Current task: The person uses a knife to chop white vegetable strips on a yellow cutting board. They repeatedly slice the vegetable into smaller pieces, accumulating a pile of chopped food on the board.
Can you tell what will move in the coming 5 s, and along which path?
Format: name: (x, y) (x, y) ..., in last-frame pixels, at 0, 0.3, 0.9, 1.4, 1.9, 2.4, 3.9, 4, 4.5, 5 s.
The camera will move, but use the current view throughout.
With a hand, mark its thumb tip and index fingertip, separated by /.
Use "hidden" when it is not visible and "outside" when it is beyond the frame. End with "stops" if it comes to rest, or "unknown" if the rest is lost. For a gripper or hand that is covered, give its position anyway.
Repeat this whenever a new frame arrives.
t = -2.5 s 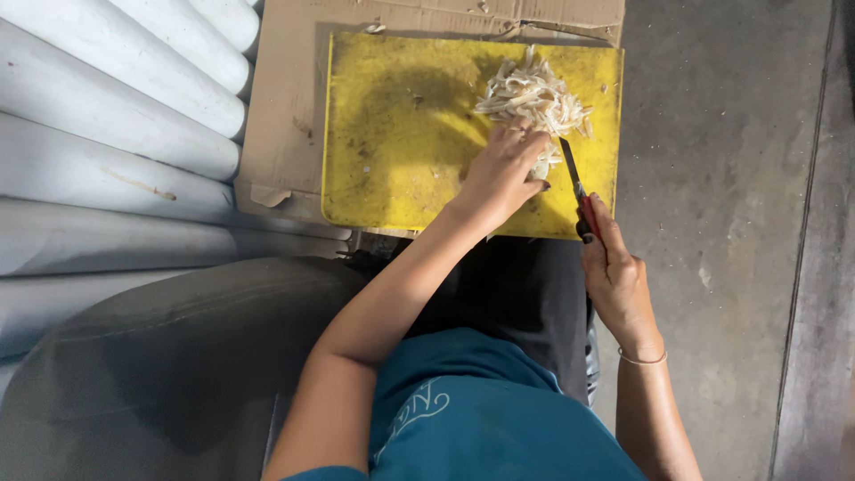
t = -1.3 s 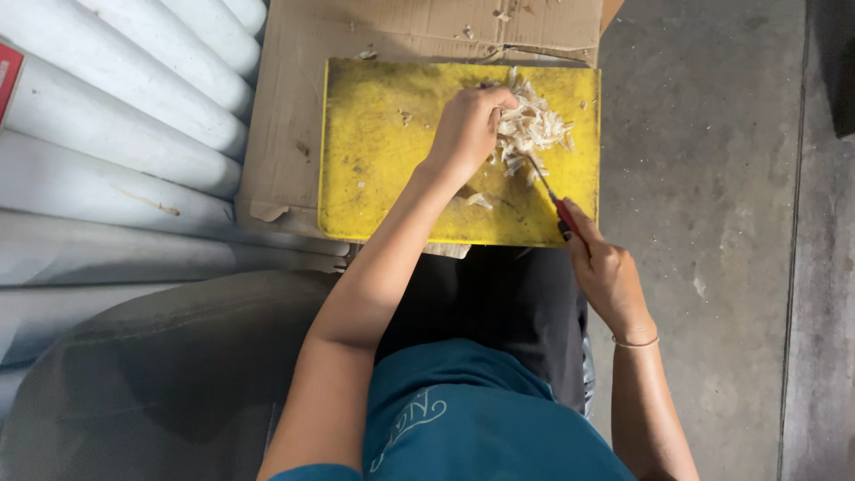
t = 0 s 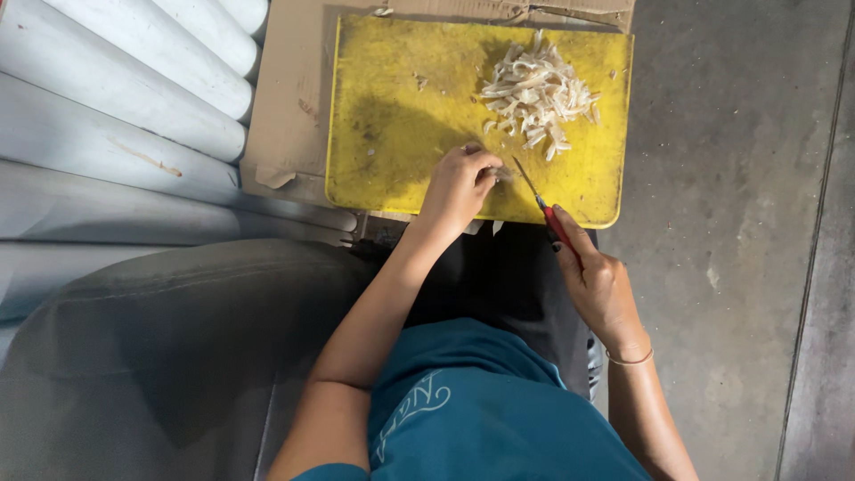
red-handled knife: (542, 204) (532, 215) (538, 210) (541, 206) (536, 211) (531, 211) (535, 226) (538, 218) (519, 200) (523, 218)
left hand: (494, 175)/(499, 163) (490, 173)/(496, 167) (500, 173)/(496, 169) (499, 173)/(508, 164) (500, 185)/(500, 182) (494, 177)/(505, 166) stops
right hand: (560, 248)/(560, 211) (549, 255)/(551, 216) (551, 254)/(554, 216) (554, 252)/(558, 214) (548, 254)/(553, 216) (543, 258)/(548, 216) (546, 277)/(547, 229) (548, 273)/(550, 222) (525, 251)/(527, 204) (530, 265)/(534, 220)

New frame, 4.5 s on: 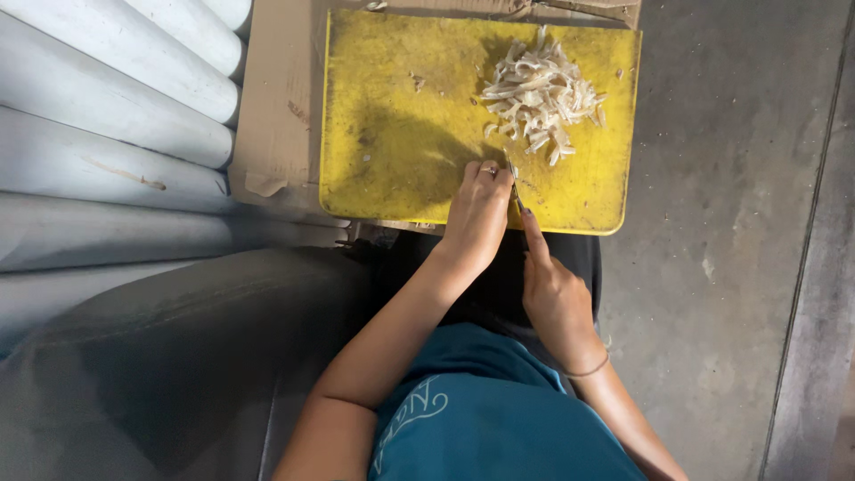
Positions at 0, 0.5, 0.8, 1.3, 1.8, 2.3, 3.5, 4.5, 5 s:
red-handled knife: (521, 208) (525, 226) (540, 244) (525, 218) (516, 196) (530, 237) (529, 223) (525, 227) (542, 250)
right hand: (527, 260)/(529, 213) (532, 275)/(536, 229) (556, 297)/(556, 247) (535, 272)/(537, 223) (525, 251)/(529, 203) (541, 294)/(543, 246) (541, 278)/(543, 229) (537, 281)/(539, 234) (562, 306)/(561, 256)

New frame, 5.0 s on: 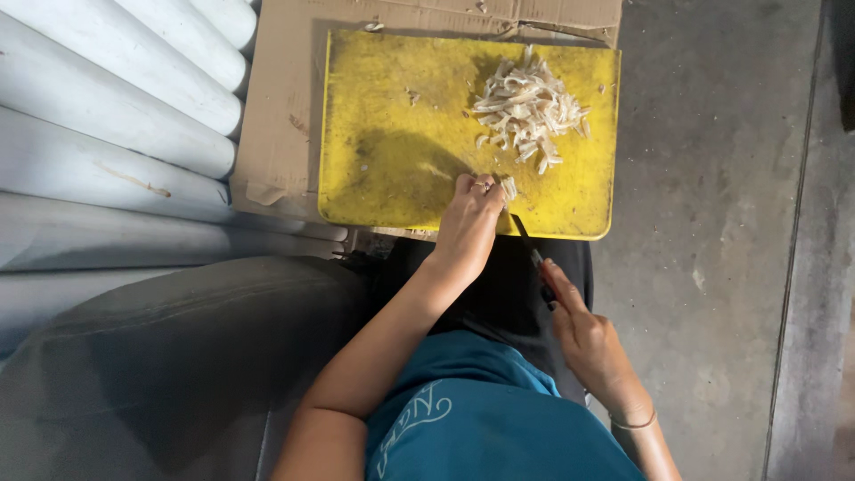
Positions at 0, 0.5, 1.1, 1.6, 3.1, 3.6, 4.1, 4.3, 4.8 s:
red-handled knife: (536, 257) (539, 232) (537, 215) (524, 228) (532, 249) (564, 237) (544, 223) (533, 218) (527, 212)
small white vegetable piece: (506, 190) (506, 195) (501, 188) (504, 191) (510, 193) (525, 187) (504, 175) (491, 180) (484, 177)
left hand: (486, 213)/(498, 198) (497, 205)/(500, 194) (497, 208)/(500, 195) (490, 207)/(498, 190) (496, 194)/(499, 181) (520, 200)/(523, 189) (494, 174)/(497, 172) (480, 181)/(490, 176) (473, 177)/(480, 166)
right hand: (556, 311)/(554, 262) (552, 282)/(551, 236) (550, 265)/(548, 219) (538, 277)/(537, 230) (547, 300)/(547, 253) (580, 289)/(580, 242) (561, 275)/(560, 228) (551, 267)/(550, 220) (543, 261)/(543, 216)

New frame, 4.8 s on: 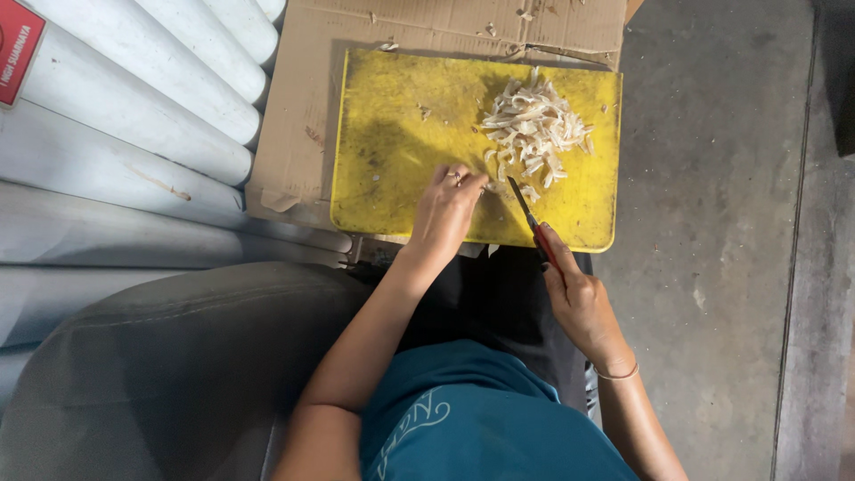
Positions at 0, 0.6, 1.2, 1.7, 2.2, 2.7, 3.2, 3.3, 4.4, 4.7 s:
red-handled knife: (532, 222) (533, 223) (533, 225) (529, 231) (532, 231) (524, 228) (517, 216) (519, 219) (515, 221) (511, 218)
small white vegetable piece: (490, 187) (490, 200) (505, 203) (507, 208) (505, 202) (503, 199) (506, 201) (508, 198) (502, 191) (500, 185)
left hand: (480, 187)/(486, 176) (477, 191)/(488, 180) (500, 196)/(501, 195) (505, 216)/(504, 202) (486, 206)/(502, 196) (488, 202)/(500, 194) (499, 203)/(498, 196) (495, 204)/(499, 193) (486, 207)/(497, 191) (481, 202)/(493, 186)
right hand: (548, 270)/(548, 225) (548, 272)/(548, 226) (547, 272)/(548, 228) (542, 275)/(543, 233) (545, 277)/(547, 234) (538, 274)/(536, 232) (530, 260)/(528, 217) (531, 263)/(530, 219) (528, 269)/(526, 224) (523, 265)/(522, 221)

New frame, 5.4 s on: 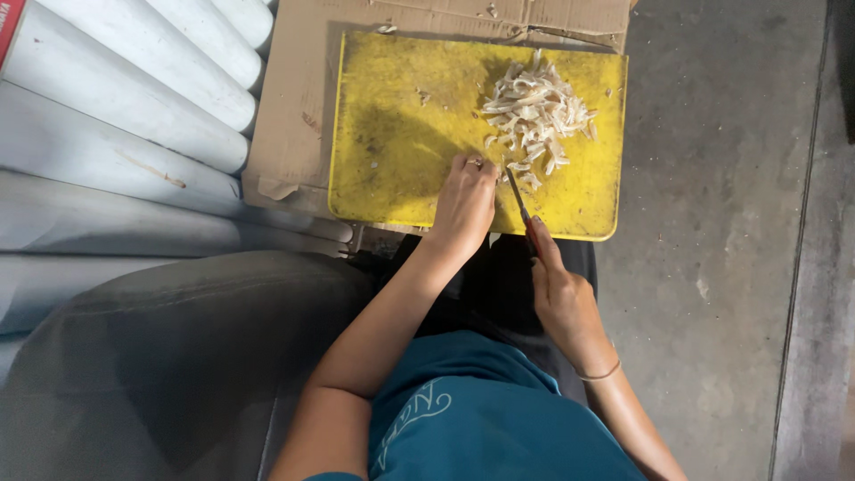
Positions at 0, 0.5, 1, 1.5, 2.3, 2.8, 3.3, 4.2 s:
red-handled knife: (525, 215) (511, 206) (506, 195) (509, 216) (519, 209) (514, 203) (517, 224) (521, 218)
right hand: (535, 267)/(537, 219) (519, 252)/(522, 207) (517, 244)/(519, 198) (519, 265)/(521, 220) (535, 254)/(531, 207) (528, 251)/(528, 206) (527, 273)/(529, 227) (535, 263)/(533, 218)

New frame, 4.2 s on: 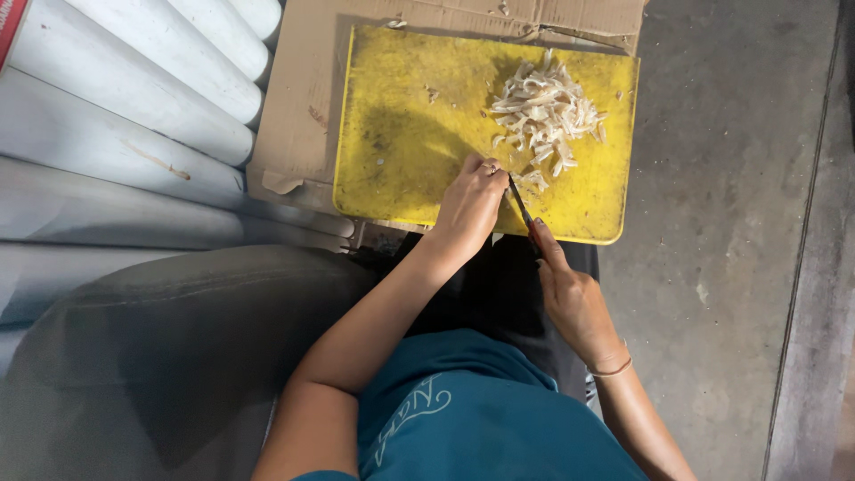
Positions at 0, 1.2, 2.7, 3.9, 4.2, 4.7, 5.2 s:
red-handled knife: (528, 219) (536, 247) (523, 223) (540, 231) (530, 207) (532, 173) (526, 197)
left hand: (494, 188)/(505, 181) (491, 189)/(503, 185) (500, 190)/(507, 182) (486, 171)/(494, 166) (476, 163)/(481, 157) (415, 44)/(420, 37) outside
right hand: (540, 265)/(540, 220) (554, 295)/(555, 247) (531, 271)/(535, 224) (572, 274)/(570, 244) (566, 239)/(560, 213) (564, 212)/(563, 185) (562, 236)/(562, 209)

